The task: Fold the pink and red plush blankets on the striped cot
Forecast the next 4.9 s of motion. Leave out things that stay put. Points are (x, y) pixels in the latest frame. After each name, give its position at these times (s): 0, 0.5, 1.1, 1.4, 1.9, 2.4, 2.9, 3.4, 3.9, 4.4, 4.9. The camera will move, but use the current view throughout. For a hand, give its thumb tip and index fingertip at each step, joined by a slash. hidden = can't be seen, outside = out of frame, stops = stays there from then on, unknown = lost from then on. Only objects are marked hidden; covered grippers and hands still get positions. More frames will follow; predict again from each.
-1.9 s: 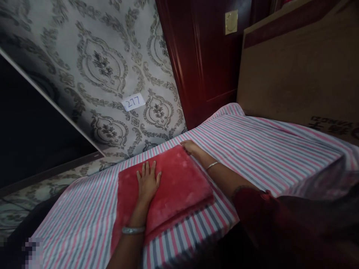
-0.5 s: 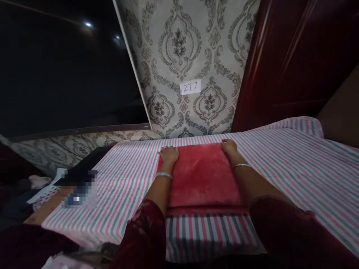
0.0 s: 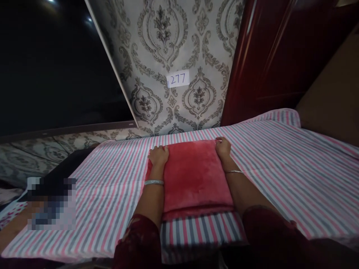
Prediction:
folded red plush blanket: (191, 177) (192, 172) (192, 176) (193, 175) (194, 178) (196, 179) (198, 180) (194, 180) (195, 183) (196, 180) (189, 180)
left hand: (166, 146)/(162, 148) (161, 146)/(156, 141) (168, 182)/(166, 168) (163, 214)/(160, 193) (142, 216)/(139, 196) (150, 202)/(145, 214) (151, 202)/(153, 193) (140, 199)/(146, 201) (150, 209)/(149, 205) (148, 206)/(148, 204) (148, 200)/(145, 197)
right hand: (218, 142)/(216, 139) (224, 142)/(219, 146) (233, 168)/(232, 174) (243, 199)/(240, 193) (250, 199)/(250, 202) (249, 200)/(253, 206) (251, 200)/(252, 202) (249, 201)/(254, 208) (248, 203)/(253, 211) (247, 201)/(251, 208) (248, 194)/(249, 191)

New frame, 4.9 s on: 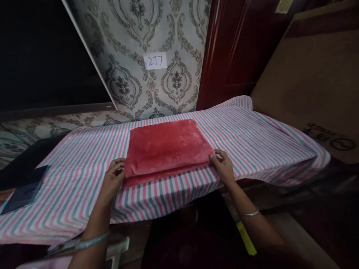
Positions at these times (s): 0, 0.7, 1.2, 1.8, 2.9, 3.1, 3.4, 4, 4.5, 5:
left hand: (132, 169)/(128, 169) (131, 174)/(134, 174) (131, 171)/(132, 173) (139, 156)/(138, 154) unknown
right hand: (209, 154)/(211, 154) (210, 155)/(216, 161) (209, 151)/(212, 158) (195, 134)/(195, 135) (190, 125)/(192, 122) (193, 131)/(194, 125) (209, 155)/(209, 152) (212, 156)/(213, 159) (212, 158)/(207, 150) (185, 114)/(183, 108)

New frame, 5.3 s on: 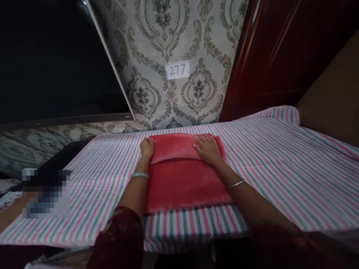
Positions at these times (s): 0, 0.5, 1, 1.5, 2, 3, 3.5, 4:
left hand: (152, 140)/(153, 143) (140, 166)/(139, 164) (147, 181)/(143, 173) (200, 144)/(205, 137) (200, 141)/(202, 135) unknown
right hand: (193, 146)/(193, 138) (233, 162)/(228, 156) (232, 177)/(229, 166) (221, 175)/(221, 157) (227, 181)/(221, 165) (188, 150)/(183, 144) (191, 153)/(187, 150) (215, 141)/(212, 137)

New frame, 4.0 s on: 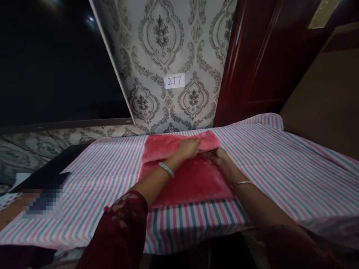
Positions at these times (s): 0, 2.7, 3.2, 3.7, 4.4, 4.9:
left hand: (197, 148)/(200, 139) (149, 148)/(149, 143) (158, 141)/(158, 134) (144, 196)/(148, 184) (137, 198)/(136, 182) (141, 190)/(142, 188)
right hand: (208, 144)/(206, 140) (189, 168)/(181, 158) (202, 142)/(202, 135) (229, 188)/(219, 175) (233, 192)/(227, 174) (227, 183)/(228, 170)

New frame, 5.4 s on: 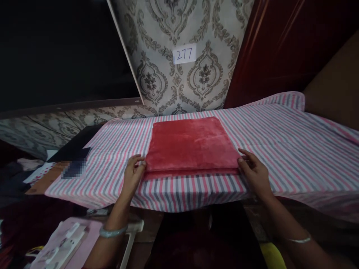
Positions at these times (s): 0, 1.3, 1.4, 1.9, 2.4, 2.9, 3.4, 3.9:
left hand: (146, 162)/(147, 161) (181, 125)/(176, 120) (179, 126)/(175, 122) (177, 128)/(172, 124) (174, 125)/(171, 120) unknown

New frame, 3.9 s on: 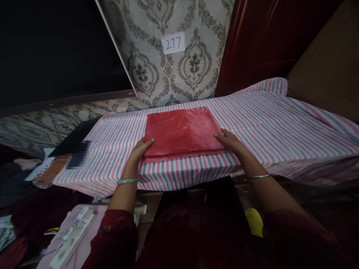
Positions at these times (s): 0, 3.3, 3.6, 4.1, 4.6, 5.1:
right hand: (213, 133)/(214, 129) (232, 132)/(231, 128) (197, 137)/(197, 124) (198, 144)/(196, 135) (186, 114)/(187, 111) (188, 117)/(189, 113)

